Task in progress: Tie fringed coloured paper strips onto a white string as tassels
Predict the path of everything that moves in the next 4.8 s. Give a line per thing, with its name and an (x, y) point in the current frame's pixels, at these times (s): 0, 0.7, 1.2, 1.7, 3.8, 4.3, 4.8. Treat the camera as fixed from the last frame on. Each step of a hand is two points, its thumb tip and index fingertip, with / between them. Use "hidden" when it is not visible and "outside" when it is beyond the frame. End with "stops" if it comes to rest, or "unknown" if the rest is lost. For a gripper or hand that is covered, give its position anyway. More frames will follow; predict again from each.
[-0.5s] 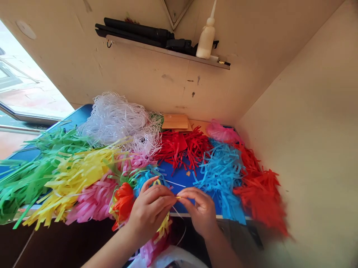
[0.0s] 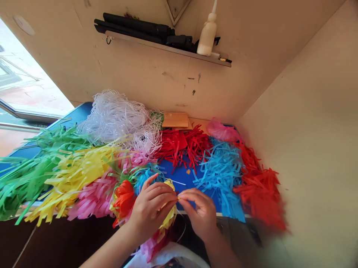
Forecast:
white string with multicoloured paper tassels: (150, 212) (149, 213) (148, 212) (150, 210) (129, 213) (134, 210) (139, 208)
green fringed paper strip: hidden hidden hidden hidden hidden (36, 167) (66, 150)
left hand: (176, 200)/(179, 201) (154, 181)/(152, 183) (168, 189)/(166, 189) (170, 190)/(168, 193) (146, 201)/(148, 202) (35, 158)/(32, 158) (57, 160)/(48, 167)
right hand: (179, 198)/(177, 200) (183, 228)/(184, 236) (181, 181)/(171, 182) (187, 177)/(179, 175) unknown

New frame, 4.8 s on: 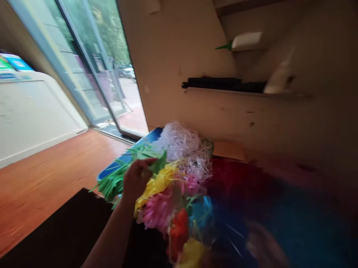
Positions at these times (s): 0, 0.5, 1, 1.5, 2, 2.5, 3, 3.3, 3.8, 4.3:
white string with multicoloured paper tassels: (204, 241) (211, 242) (202, 236) (203, 245) (202, 246) (197, 244) (196, 239) (199, 242) stops
green fringed paper strip: (158, 164) (262, 219) (231, 232) (237, 240) (231, 224) (223, 225) (222, 223) (226, 222) (229, 232) (226, 243)
left hand: (153, 170)/(147, 174) (219, 217)/(226, 213) (239, 235)/(244, 234) (240, 242)/(243, 241) (241, 245)/(246, 250) (244, 254)/(243, 257) (237, 249)/(240, 253) (237, 250)/(242, 255) (237, 249)/(240, 256) (234, 246)/(231, 249)

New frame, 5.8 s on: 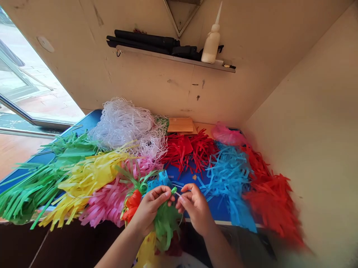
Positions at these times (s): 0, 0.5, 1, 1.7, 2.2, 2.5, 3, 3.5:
white string with multicoloured paper tassels: (151, 216) (150, 229) outside outside outside outside outside outside
green fringed paper strip: (167, 222) (167, 228) outside outside outside outside outside outside
left hand: (173, 192)/(171, 195) (176, 217)/(170, 213) outside outside outside outside outside outside
right hand: (180, 196)/(181, 193) (179, 211)/(179, 216) outside outside outside outside outside outside

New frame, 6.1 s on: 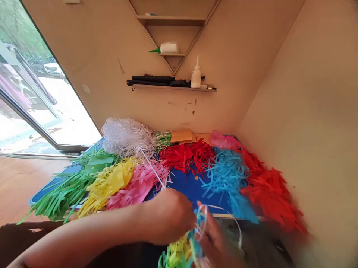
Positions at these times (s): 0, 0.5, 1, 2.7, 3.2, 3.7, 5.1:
white string with multicoloured paper tassels: (185, 249) outside outside outside outside outside outside
green fringed paper strip: (168, 261) outside outside outside outside outside outside
length of white string: (159, 179) (157, 209) outside (128, 258) hidden hidden hidden
left hand: (188, 225)/(184, 228) (138, 145)/(140, 150) unknown
right hand: (197, 240)/(197, 227) (206, 243)/(205, 249) outside outside/(255, 267) outside (224, 266)/outside (218, 242)/(221, 251)

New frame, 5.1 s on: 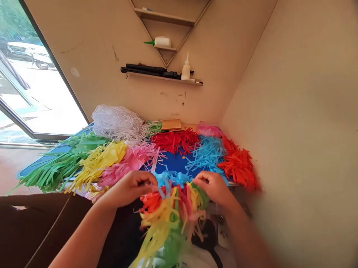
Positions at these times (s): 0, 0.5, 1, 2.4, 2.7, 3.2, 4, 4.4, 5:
white string with multicoloured paper tassels: (171, 208) (171, 196) (171, 202) (176, 205) (164, 226) (161, 236) (85, 191) (157, 223) (155, 221)
green fringed paper strip: (171, 249) (167, 216) (166, 228) hidden hidden hidden hidden hidden hidden
length of white string: hidden hidden hidden (156, 236) (179, 219) (181, 209) (184, 191) (176, 205) (178, 196)
left hand: (159, 182)/(156, 186) (161, 180)/(160, 184) (161, 172)/(159, 176) (143, 223)/(142, 227) (178, 230)/(185, 196) (172, 215)/(180, 204) (110, 184)/(117, 179) (169, 206)/(174, 206) (169, 196)/(172, 198)
right hand: (194, 181)/(195, 188) (190, 180)/(189, 183) (191, 176)/(190, 179) (192, 188)/(187, 194) (178, 214)/(175, 229) (184, 209)/(180, 224) (229, 185)/(234, 194) (170, 215)/(164, 197) (181, 204)/(177, 194)

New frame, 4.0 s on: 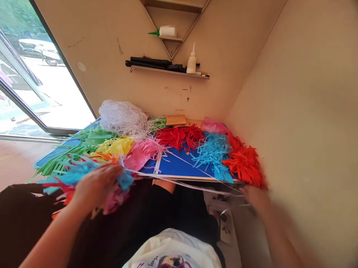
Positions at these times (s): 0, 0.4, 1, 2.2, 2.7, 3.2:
white string with multicoloured paper tassels: (92, 182) (161, 215) (159, 213) (148, 213) (116, 188) (173, 202)
length of white string: (187, 186) (180, 199) (181, 191) (169, 193) (176, 195) (168, 179)
left hand: (116, 177)/(122, 172) (173, 200)/(178, 200) (173, 190)/(176, 193) unknown
right hand: (233, 182)/(238, 191) (174, 209)/(168, 191) (185, 198)/(181, 189) (170, 195)/(170, 197) (204, 199)/(202, 201) (171, 164)/(172, 165)

